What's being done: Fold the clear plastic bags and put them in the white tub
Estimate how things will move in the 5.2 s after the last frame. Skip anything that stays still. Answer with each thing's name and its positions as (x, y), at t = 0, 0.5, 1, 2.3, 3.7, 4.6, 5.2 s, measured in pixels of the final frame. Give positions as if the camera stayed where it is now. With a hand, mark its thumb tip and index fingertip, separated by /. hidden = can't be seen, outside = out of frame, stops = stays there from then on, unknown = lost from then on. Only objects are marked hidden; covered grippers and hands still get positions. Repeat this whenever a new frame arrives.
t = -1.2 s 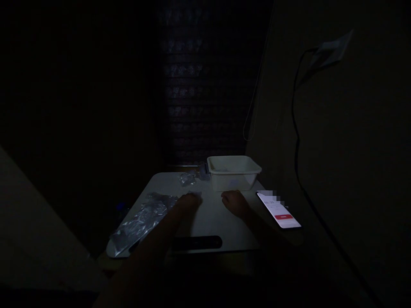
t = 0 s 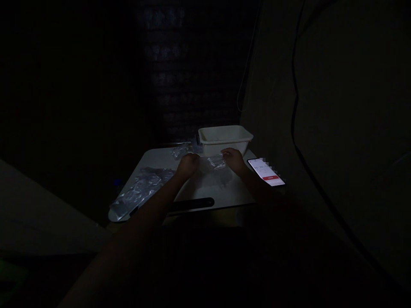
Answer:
clear plastic bag: (211, 167) (212, 169) (206, 171) (215, 176) (210, 179) (206, 179) (211, 179)
left hand: (199, 161)/(202, 162) (204, 157)/(203, 159) (203, 163)/(200, 167) (202, 184)/(205, 164) (199, 177)/(198, 178) (194, 180)/(193, 178) (209, 189)/(208, 177)
right hand: (225, 155)/(219, 152) (214, 164)/(211, 162) (212, 164)/(209, 166) (225, 179)/(222, 165) (227, 177)/(221, 176) (219, 180)/(215, 173) (224, 178)/(220, 177)

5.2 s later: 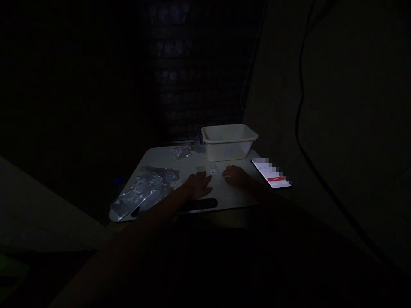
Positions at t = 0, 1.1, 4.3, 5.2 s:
left hand: (212, 190)/(211, 177) (185, 175)/(181, 175) (215, 199)/(215, 200) (207, 167)/(205, 175)
right hand: (227, 178)/(223, 177) (223, 178)/(218, 173) (237, 170)/(233, 172) (233, 172)/(234, 175)

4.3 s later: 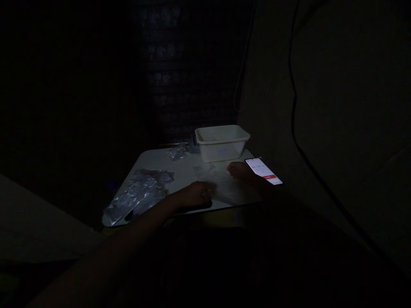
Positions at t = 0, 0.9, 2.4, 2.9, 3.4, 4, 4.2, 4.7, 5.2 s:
left hand: (210, 199)/(210, 200) (201, 168)/(199, 175) (200, 194)/(201, 190) (196, 178)/(196, 178) (215, 194)/(204, 180) (214, 190)/(202, 177) (213, 190)/(198, 176) (209, 186)/(205, 176) (211, 186)/(209, 178)

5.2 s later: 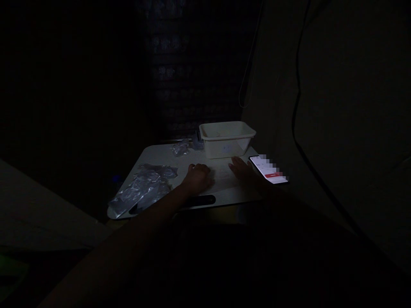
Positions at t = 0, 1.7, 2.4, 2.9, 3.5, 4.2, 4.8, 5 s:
clear plastic bag: (219, 177) (208, 174) (211, 175) (216, 175) (213, 179) stops
left hand: (214, 182)/(212, 174) (200, 168)/(199, 170) (195, 174)/(199, 172) (207, 178)/(207, 169) (210, 186)/(207, 173) (214, 186)/(205, 173) unknown

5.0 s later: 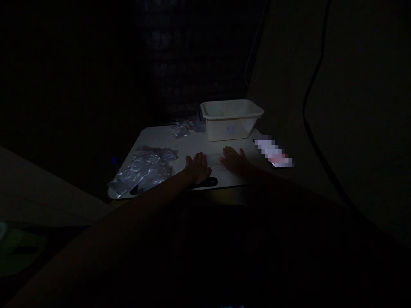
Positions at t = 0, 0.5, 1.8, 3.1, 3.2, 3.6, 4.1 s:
clear plastic bag: (215, 161) (219, 160) (210, 147) (215, 157) (216, 158) (216, 159) (216, 161)
left hand: (211, 168)/(205, 157) (212, 160)/(207, 162) (210, 151)/(207, 150) (203, 152)/(208, 150) (206, 154)/(209, 150) (220, 166)/(214, 155) (220, 170)/(216, 157)
right hand: (220, 160)/(221, 151) (228, 152)/(226, 151) (216, 144)/(214, 149) (225, 145)/(221, 144) (225, 147)/(220, 143) (215, 160)/(211, 152) (215, 163)/(210, 155)

